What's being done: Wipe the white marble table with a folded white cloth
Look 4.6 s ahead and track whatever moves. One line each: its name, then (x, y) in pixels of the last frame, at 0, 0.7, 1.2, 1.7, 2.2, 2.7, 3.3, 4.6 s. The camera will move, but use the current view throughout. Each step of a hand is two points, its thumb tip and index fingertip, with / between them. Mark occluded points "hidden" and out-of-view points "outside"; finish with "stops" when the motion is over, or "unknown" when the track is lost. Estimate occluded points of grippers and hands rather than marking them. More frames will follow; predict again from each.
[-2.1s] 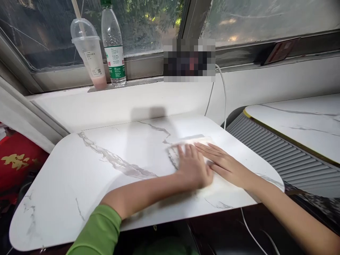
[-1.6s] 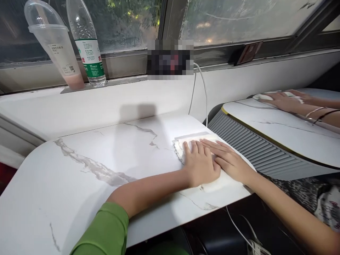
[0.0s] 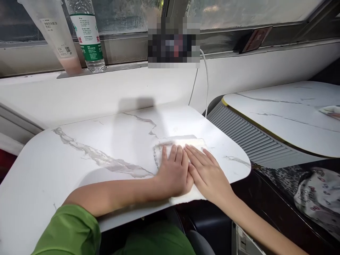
folded white cloth: (184, 170) (151, 123) (146, 121) (155, 171) (134, 167) (123, 125) (119, 154) (97, 130)
left hand: (189, 171)/(185, 152) (153, 121)/(151, 114) (149, 118)/(148, 112) (159, 171)/(156, 152) (131, 161)/(135, 148) (121, 120)/(123, 116) (118, 150)/(123, 140) (94, 127)/(98, 122)
right hand: (189, 164)/(180, 147) (153, 117)/(148, 114) (151, 115)/(146, 111) (157, 165)/(153, 150) (138, 161)/(131, 147) (125, 120)/(121, 114) (122, 151)/(121, 139) (99, 127)/(97, 123)

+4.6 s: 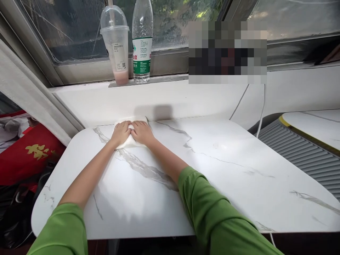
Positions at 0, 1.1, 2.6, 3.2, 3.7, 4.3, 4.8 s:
folded white cloth: (131, 132) (75, 172) (118, 179) (134, 131) (140, 146) (169, 189) (166, 132)
left hand: (129, 129)/(132, 125) (72, 166)/(79, 157) (112, 174)/(117, 163) (130, 126)/(133, 123) (137, 143)/(139, 136) (170, 184)/(172, 166) (163, 127)/(166, 123)
right hand: (133, 130)/(131, 126) (71, 172)/(76, 158) (117, 176)/(115, 162) (135, 127)/(131, 123) (142, 143)/(137, 135) (174, 183)/(162, 163) (168, 127)/(162, 121)

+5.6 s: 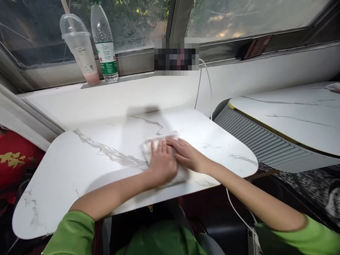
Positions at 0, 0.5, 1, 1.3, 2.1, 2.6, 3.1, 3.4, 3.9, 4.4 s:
folded white cloth: (166, 159) (213, 153) (192, 123) (185, 115) (194, 167) (175, 145) (160, 121) (159, 127) (153, 176) (141, 134)
left hand: (175, 157)/(169, 143) (226, 153)/(214, 137) (197, 120)/(194, 112) (188, 112)/(186, 106) (195, 163)/(193, 147) (178, 142)/(180, 132) (158, 116)/(160, 114) (159, 123)/(158, 116) (155, 172)/(156, 157) (140, 131)/(142, 125)
right hand: (174, 153)/(163, 143) (220, 145)/(205, 136) (196, 117)/(188, 112) (189, 110)/(183, 106) (195, 160)/(187, 145) (182, 141)/(174, 131) (162, 116)/(157, 113) (162, 122)/(158, 117) (157, 170)/(150, 155) (143, 131)/(140, 124)

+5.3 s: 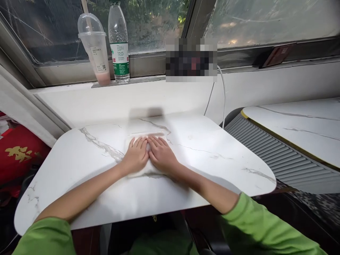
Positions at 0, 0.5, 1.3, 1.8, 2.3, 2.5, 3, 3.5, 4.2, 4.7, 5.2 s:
folded white cloth: (146, 155) (143, 185) (135, 132) (128, 174) (112, 158) (114, 136) (116, 134) (62, 199) (79, 140) (81, 146) (96, 207)
left hand: (147, 151)/(148, 141) (142, 178)/(146, 163) (133, 130)/(136, 125) (128, 174)/(132, 159) (108, 157)/(113, 148) (112, 135)/(116, 131) (113, 132)/(118, 127) (60, 196)/(67, 177) (78, 139)/(82, 133) (81, 146)/(84, 138) (97, 211)/(98, 182)
right hand: (150, 150)/(146, 139) (146, 177)/(140, 161) (138, 129)/(135, 123) (131, 171)/(128, 157) (113, 154)/(111, 144) (115, 134)/(114, 129) (117, 131)/(116, 126) (60, 196)/(63, 174) (80, 137)/(80, 130) (83, 144)/(83, 136) (97, 208)/(90, 186)

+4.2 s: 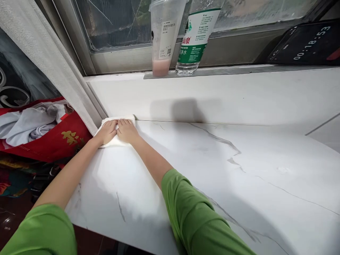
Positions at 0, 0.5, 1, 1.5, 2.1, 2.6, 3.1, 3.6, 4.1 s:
folded white cloth: (116, 132) (118, 140) (138, 226) (143, 146) (149, 133) (195, 217) (197, 154) (192, 132) (222, 184)
left hand: (116, 131)/(120, 124) (119, 140)/(122, 131) (136, 228)/(145, 199) (141, 145)/(146, 137) (148, 132)/(151, 125) (206, 219)/(201, 189) (199, 153)/(200, 142) (194, 127)/(197, 122) (231, 184)/(226, 164)
right hand: (118, 129)/(118, 121) (121, 138)/(122, 128) (138, 227)/(130, 195) (146, 144)/(142, 134) (153, 130)/(148, 123) (206, 213)/(192, 183) (204, 151)/(194, 139) (199, 126)/(192, 119) (240, 182)/(223, 161)

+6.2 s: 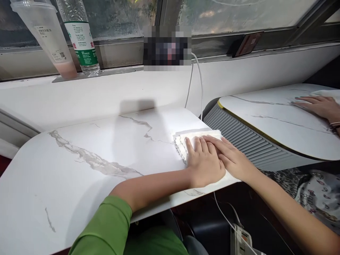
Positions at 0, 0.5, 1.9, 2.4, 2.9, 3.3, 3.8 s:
folded white cloth: (205, 157) (179, 121) (174, 158) (154, 121) (156, 137) (154, 188) (137, 154)
left hand: (220, 157)/(208, 140) (183, 119)/(180, 112) (180, 159)/(176, 145) (155, 118)/(156, 112) (158, 135)/(158, 126) (157, 189)/(157, 170) (137, 153)/(138, 142)
right hand: (217, 152)/(203, 138) (184, 118)/(176, 111) (180, 155)/(171, 141) (157, 117)/(153, 112) (159, 134)/(155, 125) (158, 189)/(150, 167) (138, 151)/(133, 141)

